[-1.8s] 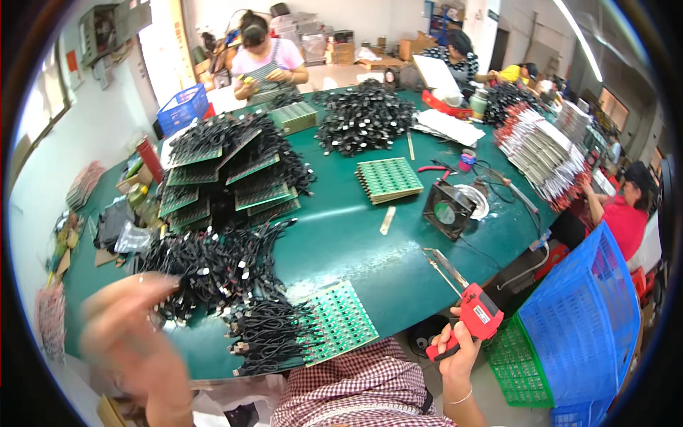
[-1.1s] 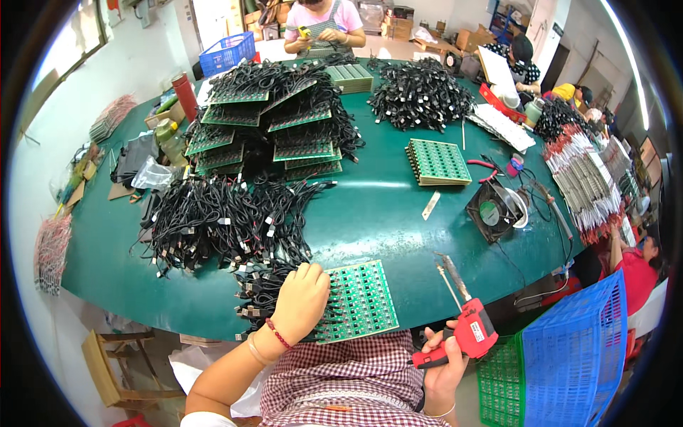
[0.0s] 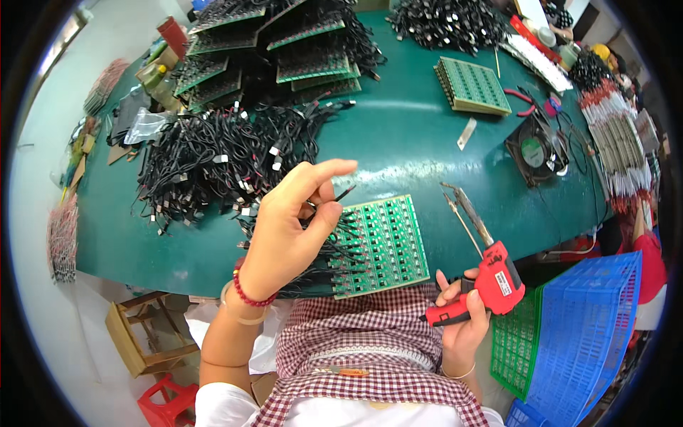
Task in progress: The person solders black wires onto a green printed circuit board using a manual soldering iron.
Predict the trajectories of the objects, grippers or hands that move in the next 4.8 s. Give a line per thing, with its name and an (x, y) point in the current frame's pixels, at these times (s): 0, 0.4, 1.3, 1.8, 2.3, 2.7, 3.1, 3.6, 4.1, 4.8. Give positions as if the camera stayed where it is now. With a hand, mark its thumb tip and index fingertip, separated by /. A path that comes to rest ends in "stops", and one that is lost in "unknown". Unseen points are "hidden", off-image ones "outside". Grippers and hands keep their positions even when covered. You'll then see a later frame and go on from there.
red soldering gun: (496, 276) (497, 281) (463, 336) (465, 335) (461, 337) (465, 336) (463, 338) (454, 346) (463, 339) (498, 301)
black USB cable: (318, 207) (330, 254) (331, 260) (332, 263) (331, 263) (331, 262) (329, 262) hidden hidden hidden
left hand: (332, 208)/(348, 172) (366, 279)/(365, 276) unknown
right hand: (477, 291)/(471, 271) (475, 299)/(468, 278) (433, 358)/(434, 358) (437, 358)/(438, 338) (431, 359)/(434, 353) (439, 358)/(440, 333) (437, 360)/(439, 336) (429, 361)/(428, 366) (440, 358)/(437, 344) (476, 315)/(475, 298)

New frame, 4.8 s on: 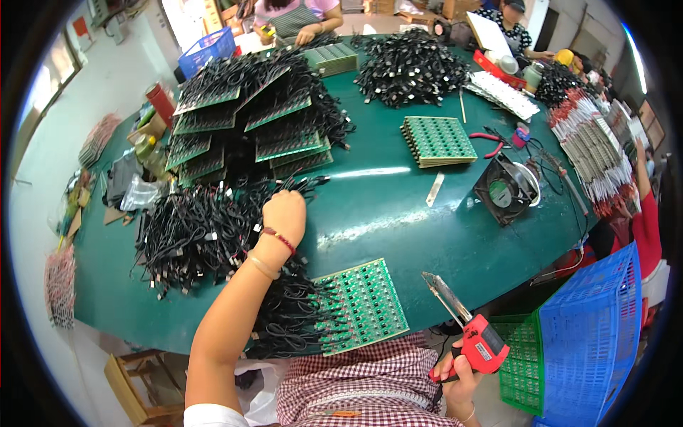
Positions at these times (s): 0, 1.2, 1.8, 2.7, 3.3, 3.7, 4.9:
red soldering gun: (481, 342) (491, 316) (480, 317) (481, 317) (493, 325) (500, 327) (506, 321)
black USB cable: (292, 189) (289, 322) hidden hidden hidden hidden (337, 316)
left hand: (297, 208)/(291, 206) (334, 287)/(357, 268) (346, 321)/(360, 308) (346, 326)/(359, 318) (347, 329)/(362, 320) (349, 329)/(365, 320) (352, 312)/(354, 306)
right hand: (461, 357)/(460, 342) (470, 327)/(471, 316) (459, 333)/(458, 319) (462, 331)/(459, 317) (470, 338)/(468, 324) (479, 338)/(475, 326) (485, 335)/(481, 320)

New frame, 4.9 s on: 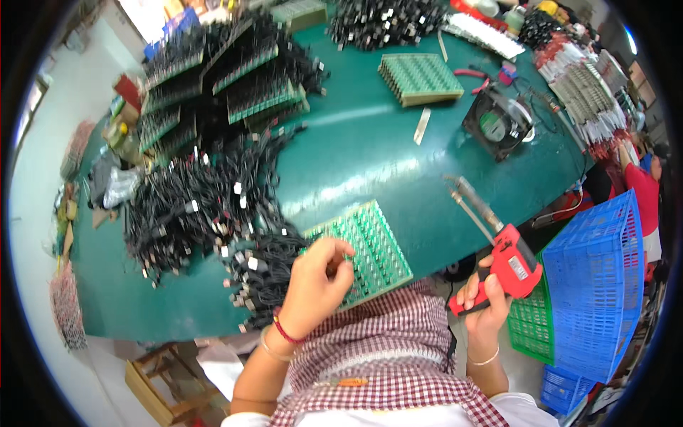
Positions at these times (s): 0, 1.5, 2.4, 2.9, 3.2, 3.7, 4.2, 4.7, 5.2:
red soldering gun: (512, 259) (482, 256) (480, 255) (479, 255) (464, 256) (399, 277) stops
black USB cable: (331, 271) (344, 283) (342, 282) (342, 278) (337, 284) (341, 312) (337, 320) (331, 322) (331, 328)
left hand: (346, 265)/(347, 257) (360, 279)/(358, 275) (356, 278)/(356, 271) (355, 278)/(358, 268) (356, 282)/(360, 272) (363, 306)/(361, 302) (364, 317)/(356, 312) (361, 322)/(354, 317) (362, 327)/(360, 317)
right hand: (492, 276)/(485, 260) (463, 272)/(457, 260) (460, 271)/(456, 257) (460, 272)/(455, 260) (445, 276)/(437, 262) (375, 305)/(375, 284) (370, 307)/(373, 283) stops

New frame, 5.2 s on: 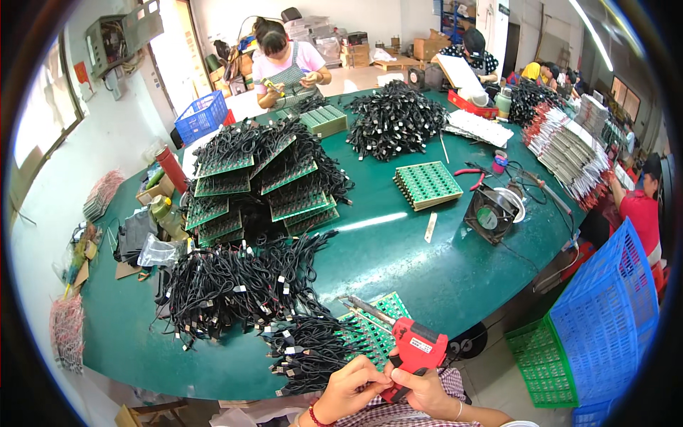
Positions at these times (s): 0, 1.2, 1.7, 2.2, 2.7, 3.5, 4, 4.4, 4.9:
red soldering gun: (416, 345) (477, 333) (482, 380) (475, 390) (482, 390) (479, 390) (480, 392) stops
black USB cable: (362, 388) (318, 368) (333, 368) (335, 366) stops
left hand: (388, 386)/(386, 377) (374, 370)/(373, 368) stops
right hand: (394, 373)/(395, 353) (461, 354)/(451, 337) (469, 401)/(462, 391) (456, 414)/(456, 413) (464, 414)/(459, 394) (459, 411)/(458, 412) (458, 416)/(458, 416) stops

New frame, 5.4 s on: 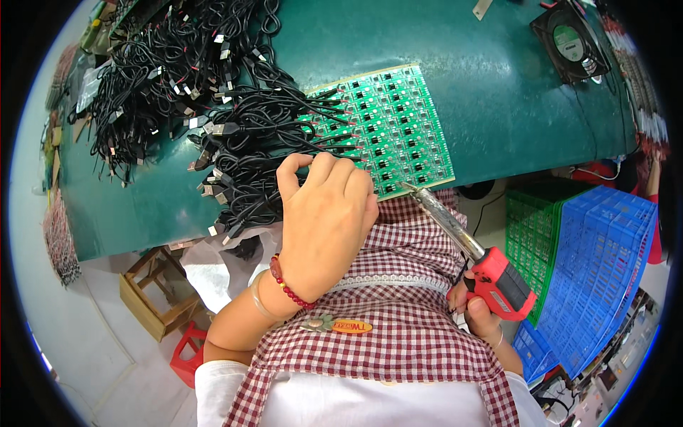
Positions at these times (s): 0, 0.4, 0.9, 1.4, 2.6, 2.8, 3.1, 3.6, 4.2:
red soldering gun: (497, 280) (488, 283) (505, 276) (560, 182) (575, 125) (582, 137) (586, 145) (585, 158) (503, 163)
black USB cable: (302, 175) (304, 175) (304, 172) (264, 209) hidden hidden hidden hidden hidden
black USB cable: hidden hidden hidden hidden (213, 8) outside outside (354, 74) (290, 99)
left hand: (363, 194)/(363, 194) (363, 195)/(363, 195) (363, 192)/(363, 192) (358, 213)/(365, 198) outside outside outside (366, 79)/(386, 53) (359, 92)/(357, 83)
right hand: (469, 305)/(466, 269) (455, 305)/(454, 295) (480, 301)/(473, 265) (547, 208)/(523, 174) (567, 143)/(548, 126) (572, 152)/(553, 135) (574, 161)/(555, 141) (570, 173)/(547, 151) (485, 189)/(477, 177)

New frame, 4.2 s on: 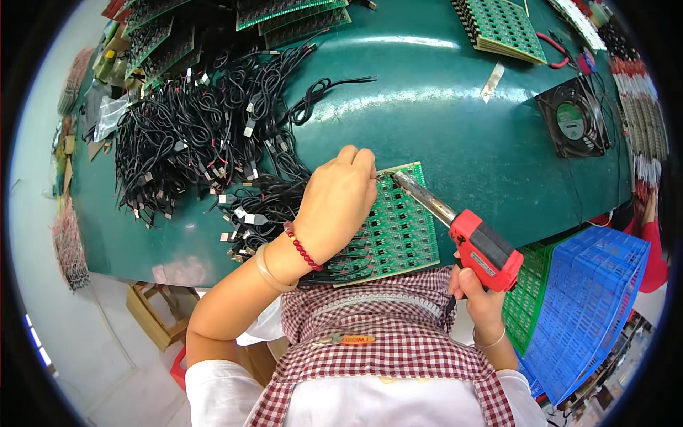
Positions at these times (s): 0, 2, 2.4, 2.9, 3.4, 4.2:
red soldering gun: (480, 247) (485, 252) (484, 258) (475, 261) (484, 262) (526, 261)
black USB cable: (306, 184) (306, 181) (303, 180) (305, 182) (306, 179) (306, 141)
black USB cable: (312, 98) (312, 98) (312, 98) (312, 98) (312, 98) (354, 63)
left hand: (366, 179)/(365, 174) (365, 177)/(359, 176) (367, 177)/(361, 176) (370, 179)/(366, 175) (369, 177)/(367, 175) (366, 67)/(367, 61)
right hand: (460, 270)/(458, 255) (463, 277)/(459, 251) (461, 281)/(457, 256) (452, 284)/(450, 267) (460, 284)/(457, 260) (505, 277)/(497, 254)

